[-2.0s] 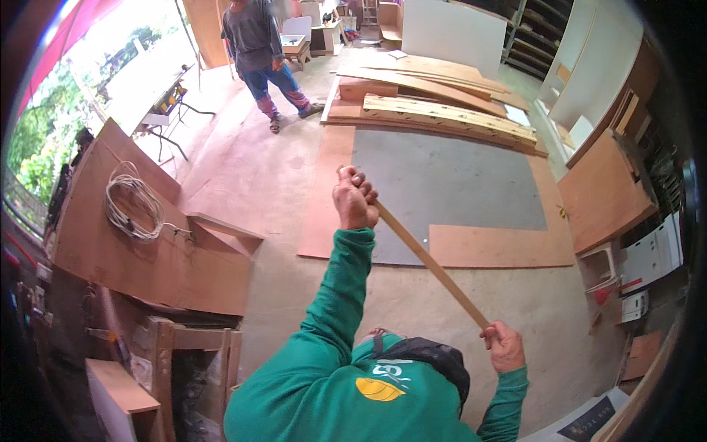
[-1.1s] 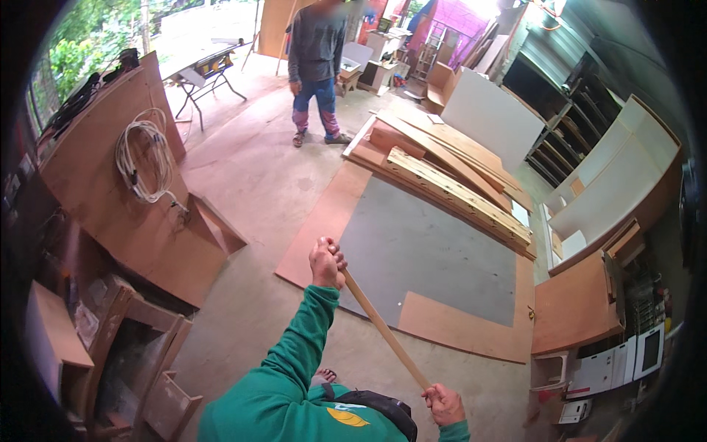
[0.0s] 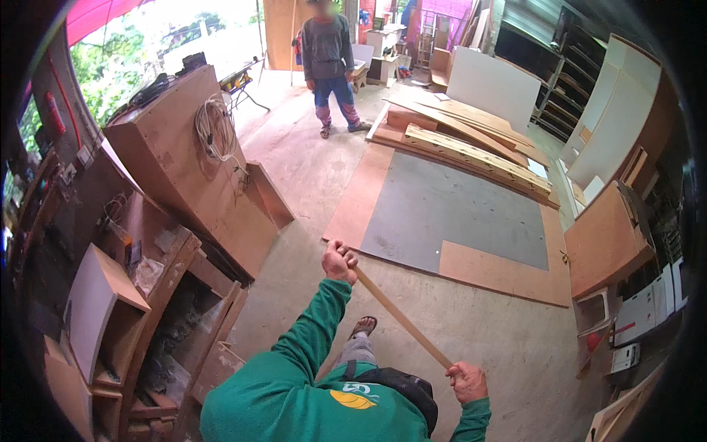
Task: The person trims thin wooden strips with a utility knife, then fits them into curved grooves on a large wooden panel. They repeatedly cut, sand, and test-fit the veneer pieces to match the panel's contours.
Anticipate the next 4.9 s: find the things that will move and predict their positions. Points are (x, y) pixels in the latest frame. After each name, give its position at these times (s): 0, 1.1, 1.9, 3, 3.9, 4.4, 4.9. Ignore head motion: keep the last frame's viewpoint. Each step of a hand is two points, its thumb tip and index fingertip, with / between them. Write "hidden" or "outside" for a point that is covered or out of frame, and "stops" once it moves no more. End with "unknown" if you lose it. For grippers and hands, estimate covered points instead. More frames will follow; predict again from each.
thin wooden veneer strips: (402, 317) (329, 429) hidden hidden hidden outside outside
left hand: (334, 239)/(338, 244) (318, 430)/(336, 427) outside unknown
right hand: (454, 369)/(449, 374) (334, 441)/(332, 435) outside unknown

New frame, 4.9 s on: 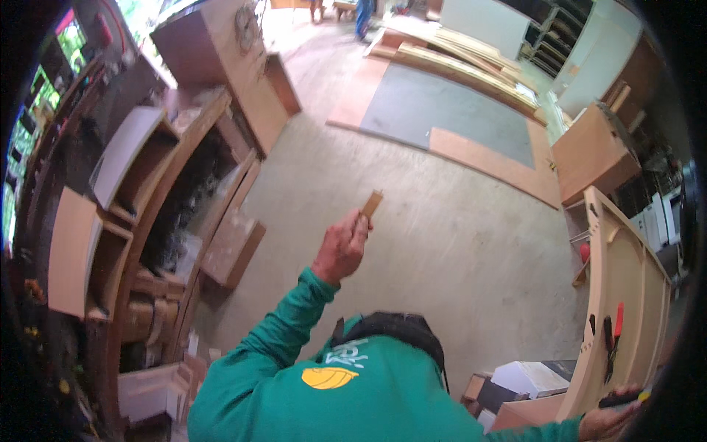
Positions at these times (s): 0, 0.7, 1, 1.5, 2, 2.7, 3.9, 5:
thin wooden veneer strips: (370, 207) (342, 132) (351, 97) (330, 41) (363, 24) (352, 7) outside outside
black and yellow utility knife: (627, 398) (564, 96) (425, 34) (389, 13) (399, 9) outside outside outside
left hand: (367, 219)/(369, 230) (340, 134)/(342, 147) (349, 97)/(351, 108) (368, 37)/(366, 37) (389, 23)/(390, 26) outside outside outside

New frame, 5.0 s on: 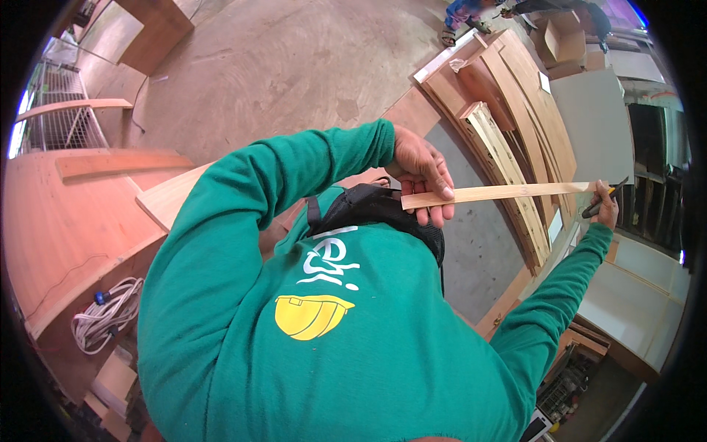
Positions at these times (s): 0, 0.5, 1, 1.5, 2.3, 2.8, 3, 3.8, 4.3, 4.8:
thin wooden veneer strips: (506, 191) (517, 133) (442, 147) (406, 168) hidden hidden hidden (459, 399) (412, 433) outside
black and yellow utility knife: (601, 200) (595, 161) (475, 124) (460, 122) (500, 287) (462, 373) (462, 379) (456, 402) (409, 436) outside
left hand: (452, 198)/(443, 216) (462, 114)/(462, 98) (458, 130)/(455, 131) (438, 130)/(433, 138) (494, 292)/(480, 284) (465, 374)/(460, 363) (465, 379)/(464, 369) (458, 399)/(459, 393) (410, 433)/(412, 427) outside
right hand: (598, 182)/(600, 186) (582, 147)/(580, 145) (464, 127)/(463, 133) (447, 135)/(451, 139) (491, 288)/(490, 285) (464, 370)/(457, 367) (463, 376)/(457, 374) (456, 398)/(452, 397) (409, 433)/(405, 432) outside

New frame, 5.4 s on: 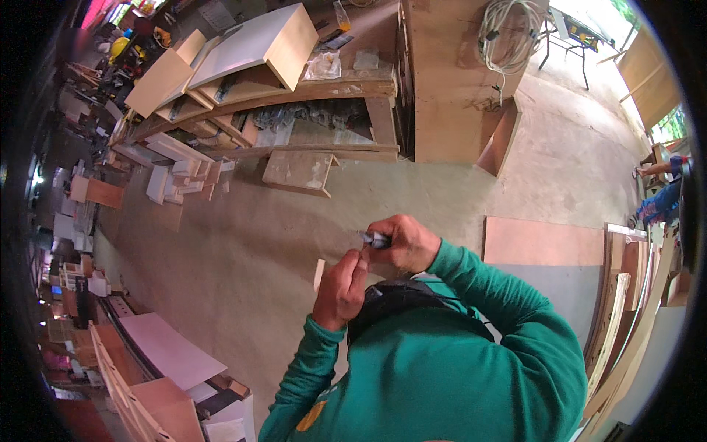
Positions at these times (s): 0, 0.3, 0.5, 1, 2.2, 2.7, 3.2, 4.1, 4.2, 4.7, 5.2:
thin wooden veneer strips: (321, 272) (313, 187) (339, 126) (296, 114) (360, 93) (360, 94) (356, 91) stops
black and yellow utility knife: (376, 239) (372, 158) (383, 104) (376, 74) (382, 73) (369, 79) stops
left hand: (364, 259)/(363, 264) (357, 174)/(353, 178) (336, 129)/(337, 136) (337, 104)/(335, 110) (361, 96)/(365, 103) (362, 96)/(362, 104) (357, 91)/(358, 102) (358, 93)/(361, 101) (358, 94)/(361, 102) (357, 90)/(359, 101) (356, 87)/(358, 99)
right hand: (368, 260)/(374, 252) (364, 168)/(371, 164) (374, 110)/(382, 105) (369, 72)/(390, 66) (386, 75)/(384, 70) (374, 80)/(368, 75) stops

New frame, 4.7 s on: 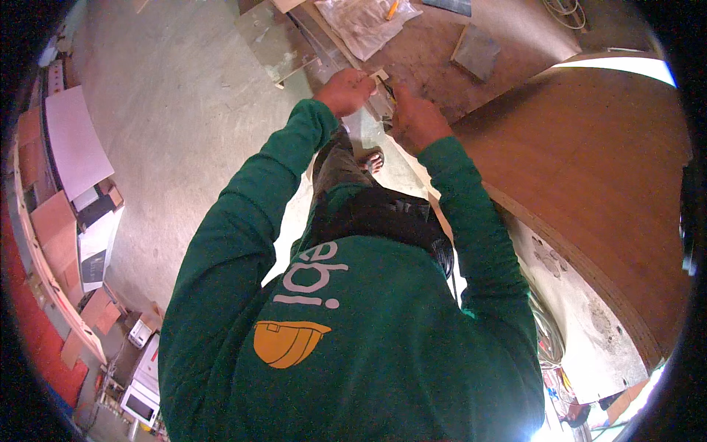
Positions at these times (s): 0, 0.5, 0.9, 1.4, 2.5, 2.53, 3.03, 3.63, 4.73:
thin wooden veneer strips: (376, 77) (376, 77) (376, 78) (375, 77) (375, 81) (375, 81) (376, 77) (376, 79) (150, 212)
left hand: (374, 83)/(363, 94) (376, 82)/(363, 93) (373, 87)/(364, 93) (373, 80)/(361, 94) (374, 83)/(362, 96) (375, 83)/(362, 96) (376, 79)/(367, 90) (370, 83)/(362, 89) (150, 220)/(160, 209)
right hand: (396, 115)/(397, 94) (399, 118)/(399, 96) (402, 123)/(401, 102) (394, 109)/(403, 94) (394, 112)/(394, 90) (393, 112)/(394, 89) (397, 115)/(398, 92) (405, 123)/(400, 100) (394, 71)/(400, 54)

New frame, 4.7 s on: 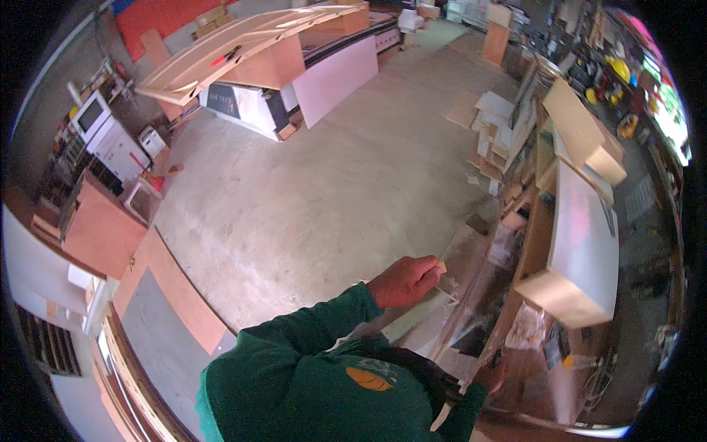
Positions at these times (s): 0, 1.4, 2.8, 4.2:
thin wooden veneer strips: (439, 269) (287, 142) (317, 64) (320, 33)
black and yellow utility knife: hidden (439, 220) (383, 39) (311, 10)
left hand: (441, 273)/(435, 272) (321, 123)/(322, 123) (314, 57)/(314, 60) (310, 30)/(308, 33)
right hand: (492, 357)/(504, 354) (431, 213)/(430, 223) (385, 44)/(387, 41) (308, 14)/(303, 10)

